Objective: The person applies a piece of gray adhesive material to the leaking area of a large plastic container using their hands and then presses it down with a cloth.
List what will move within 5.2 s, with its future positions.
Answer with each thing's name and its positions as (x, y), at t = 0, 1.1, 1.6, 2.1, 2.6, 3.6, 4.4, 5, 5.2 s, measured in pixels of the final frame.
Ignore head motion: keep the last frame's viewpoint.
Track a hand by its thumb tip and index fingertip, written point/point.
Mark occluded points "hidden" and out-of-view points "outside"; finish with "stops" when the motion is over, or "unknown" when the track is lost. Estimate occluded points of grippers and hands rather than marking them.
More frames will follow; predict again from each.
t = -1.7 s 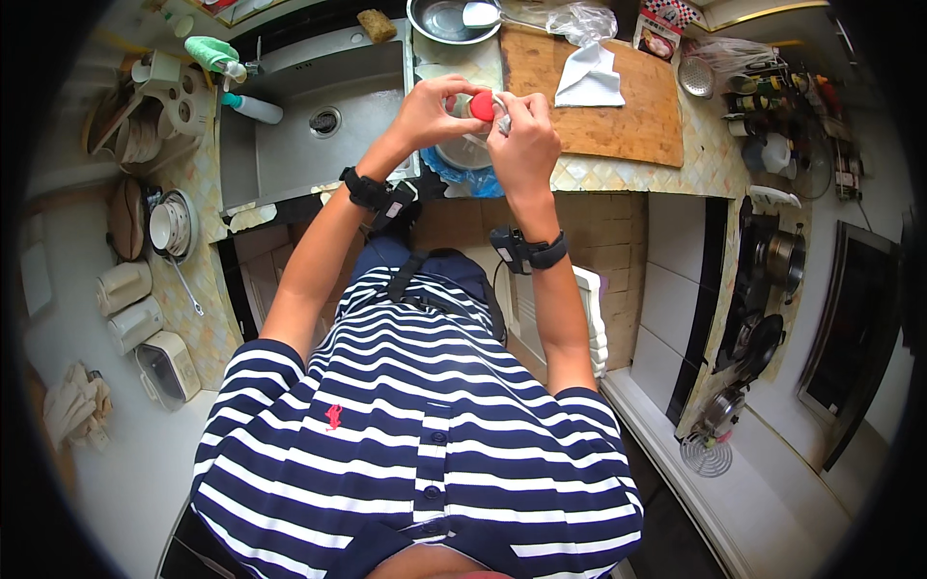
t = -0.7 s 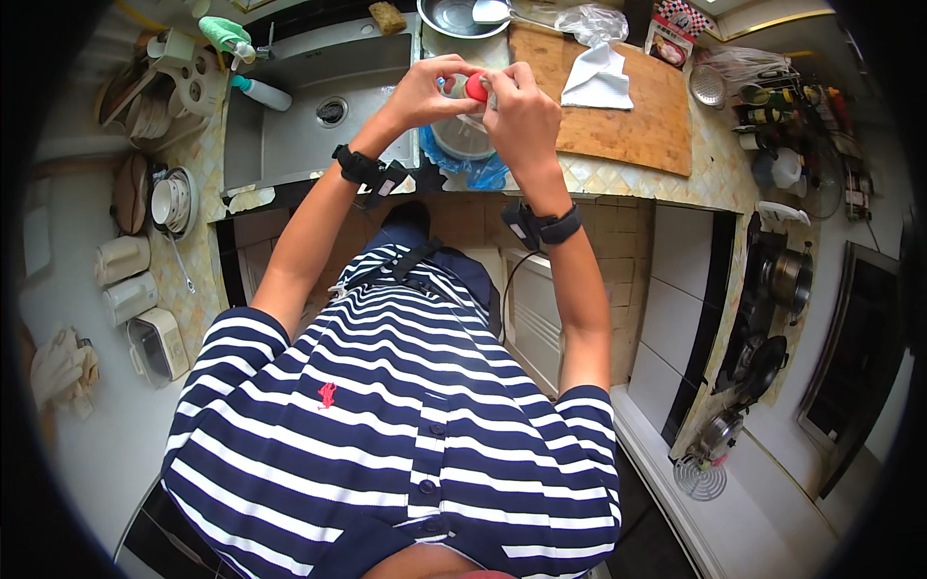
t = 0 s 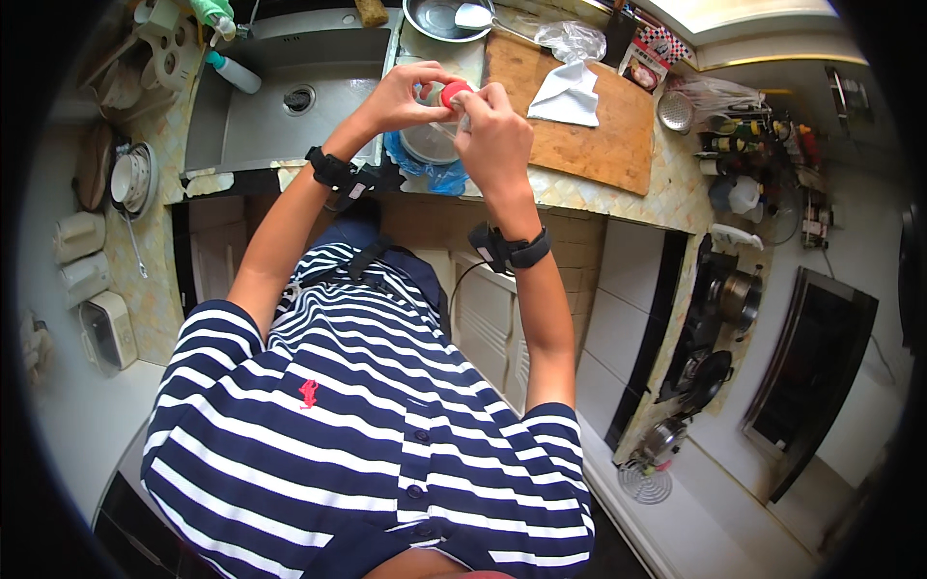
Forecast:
right hand: (466, 112)/(461, 100) (469, 108)/(467, 94) (465, 102)/(463, 89) (455, 101)/(448, 86) (450, 109)/(444, 94) (465, 113)/(471, 106) (469, 112)/(473, 95) (460, 113)/(466, 106) (463, 112)/(467, 105)

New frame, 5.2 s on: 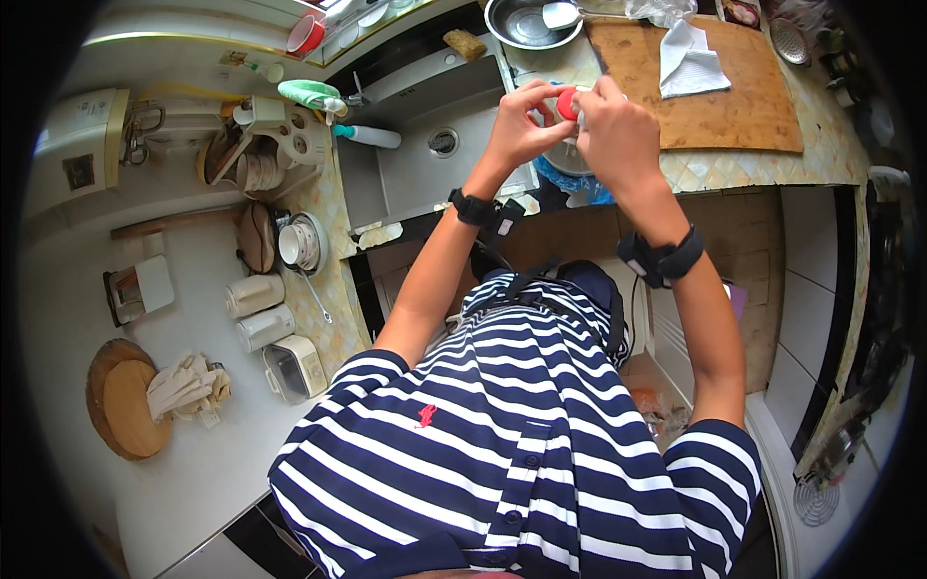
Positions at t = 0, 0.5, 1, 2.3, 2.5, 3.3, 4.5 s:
large plastic bottle with red cap: (568, 138) (575, 141) (570, 141) (587, 134) stops
crumpled grayish cloth: (581, 110) (581, 104) (581, 132) (642, 158) (644, 143) (636, 111) (643, 125)
left hand: (574, 127)/(573, 93) (576, 129)/(573, 94) (576, 130)/(573, 97) (597, 160)/(622, 93) (598, 157)/(621, 108) stops
right hand: (584, 122)/(584, 113) (588, 112)/(581, 104) (588, 127)/(577, 118) (624, 146)/(630, 142) (628, 133)/(635, 130) (623, 115)/(624, 109) (621, 123)/(625, 123)

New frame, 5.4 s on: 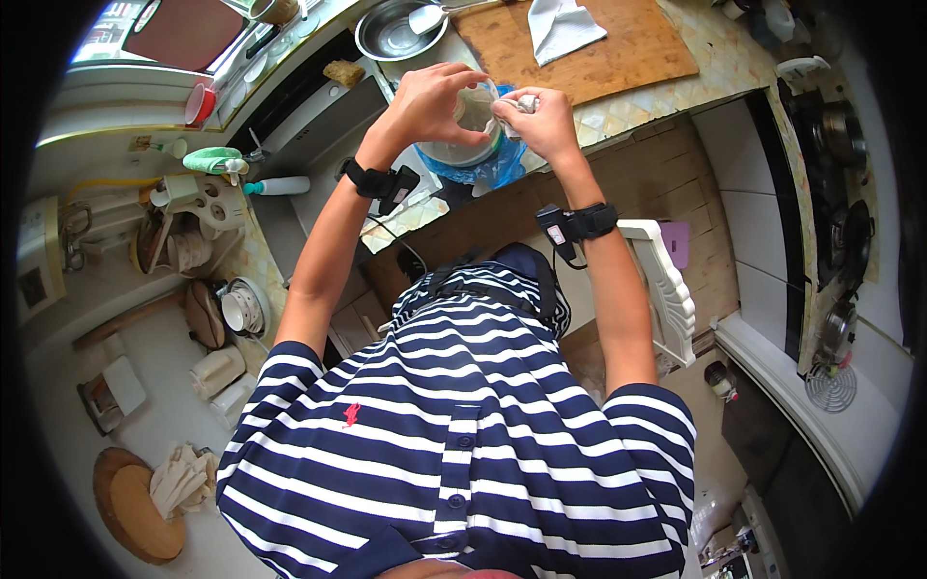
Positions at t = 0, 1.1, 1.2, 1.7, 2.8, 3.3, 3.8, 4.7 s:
crumpled grayish cloth: (517, 109) (520, 108) (520, 101) (514, 94) (364, 273) (344, 306) (348, 321) (385, 301)
white chair: (637, 289) (637, 289) (637, 289) (637, 289) (637, 289) (600, 272) (585, 278) (610, 331)
left hand: (481, 131)/(486, 79) (481, 130)/(483, 78) (482, 131)/(484, 80) (476, 135)/(482, 82) (371, 273)/(377, 252) (351, 295)/(353, 281) (360, 315)/(361, 301) (390, 307)/(399, 290)
right hand: (494, 106)/(501, 105) (492, 106)/(498, 104) (491, 101)/(497, 100) (489, 99)/(496, 96) (509, 274)/(511, 268) (684, 295)/(710, 283) (679, 283)/(696, 279) (693, 365)/(712, 368)

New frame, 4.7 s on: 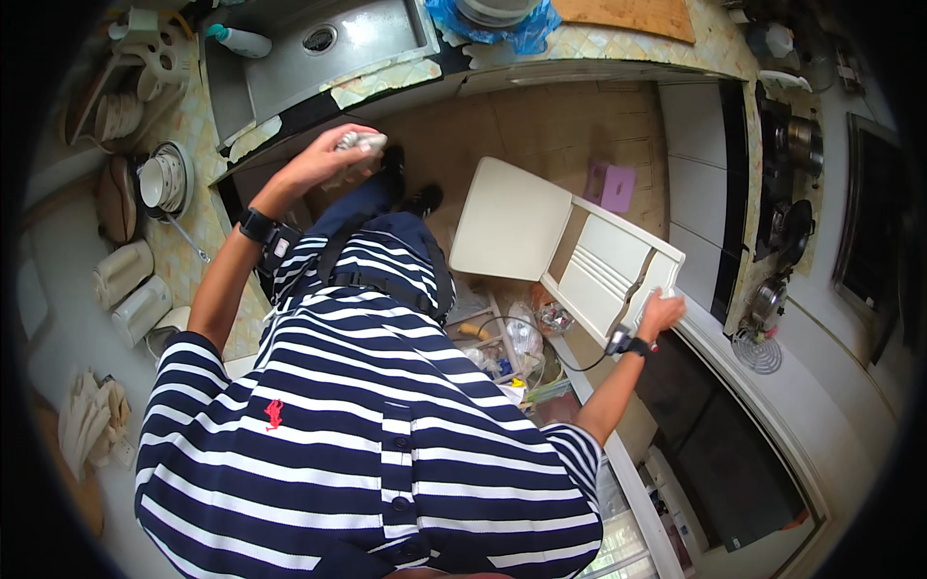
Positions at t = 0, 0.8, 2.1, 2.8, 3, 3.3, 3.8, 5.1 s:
crumpled grayish cloth: (362, 145) (553, 207) (560, 121) (614, 132) (630, 145) (632, 154) (633, 169) (600, 197)
white chair: (562, 249) (577, 261) (507, 191) (529, 176) (509, 155) stops
left hand: (370, 148)/(379, 137) (373, 169)/(377, 176) (465, 186)/(463, 186) (505, 155)/(503, 155) (480, 142)/(475, 145) (418, 191)/(413, 188) (454, 212)/(447, 207) (466, 259)/(457, 261)
right hand: (651, 288)/(667, 295) (563, 195)/(553, 191) (553, 136)/(560, 133) (607, 139)/(613, 139) (628, 152)/(628, 152) (620, 164)/(620, 165) (619, 178)/(617, 175) (591, 205)/(593, 207)

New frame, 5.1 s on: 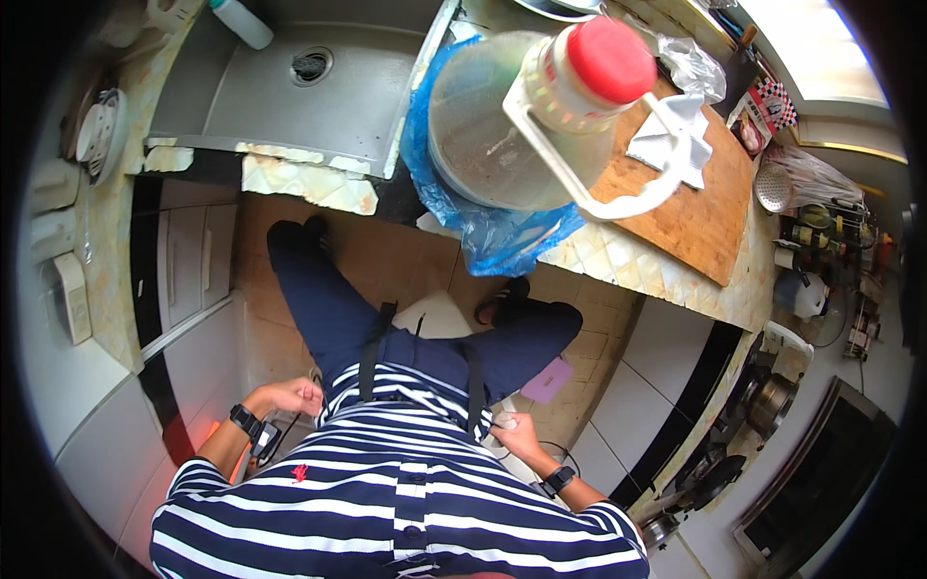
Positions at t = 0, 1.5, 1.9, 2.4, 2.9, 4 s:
large plastic bottle with red cap: (521, 119) (523, 116) (524, 110) (518, 117) (519, 120) (525, 148)
crumpled grayish cloth: (505, 423) (746, 62) outside (643, 9) (665, 43) (716, 175)
left hand: (322, 416)/(312, 414) (586, 71)/outside (597, 77)/(587, 8) (596, 80)/(590, 20) (605, 89)/(583, 18) (602, 152)/(582, 111)
right hand: (490, 427)/(492, 430) (696, 38)/(742, 3) outside (606, 8)/outside (616, 28)/(608, 5) (690, 172)/(697, 135)

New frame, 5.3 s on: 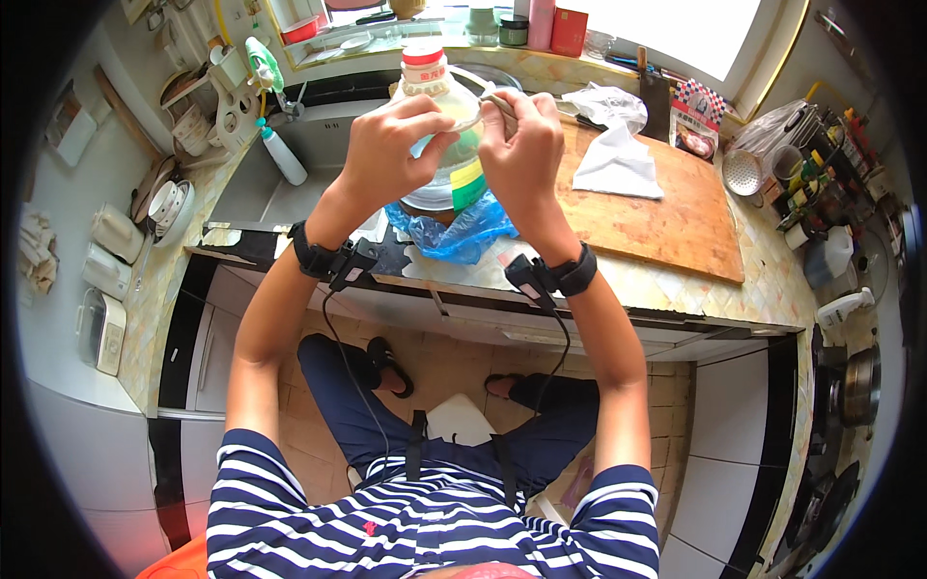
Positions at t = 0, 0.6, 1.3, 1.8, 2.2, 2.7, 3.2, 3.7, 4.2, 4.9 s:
large plastic bottle with red cap: (439, 142) (434, 138) (430, 128) stops
crumpled grayish cloth: (503, 110) (496, 119) (485, 139) (477, 135) (489, 124) (492, 124) (476, 126) (468, 137) (475, 131) (486, 123)
right hand: (484, 111)/(489, 104) (483, 111)/(488, 100) (472, 132)/(479, 122) (475, 132)/(483, 127) (473, 128)/(482, 124) (475, 130)/(481, 119) (471, 129)/(477, 123) (467, 136)/(475, 129) (478, 139)/(482, 130) (472, 129)/(475, 121)

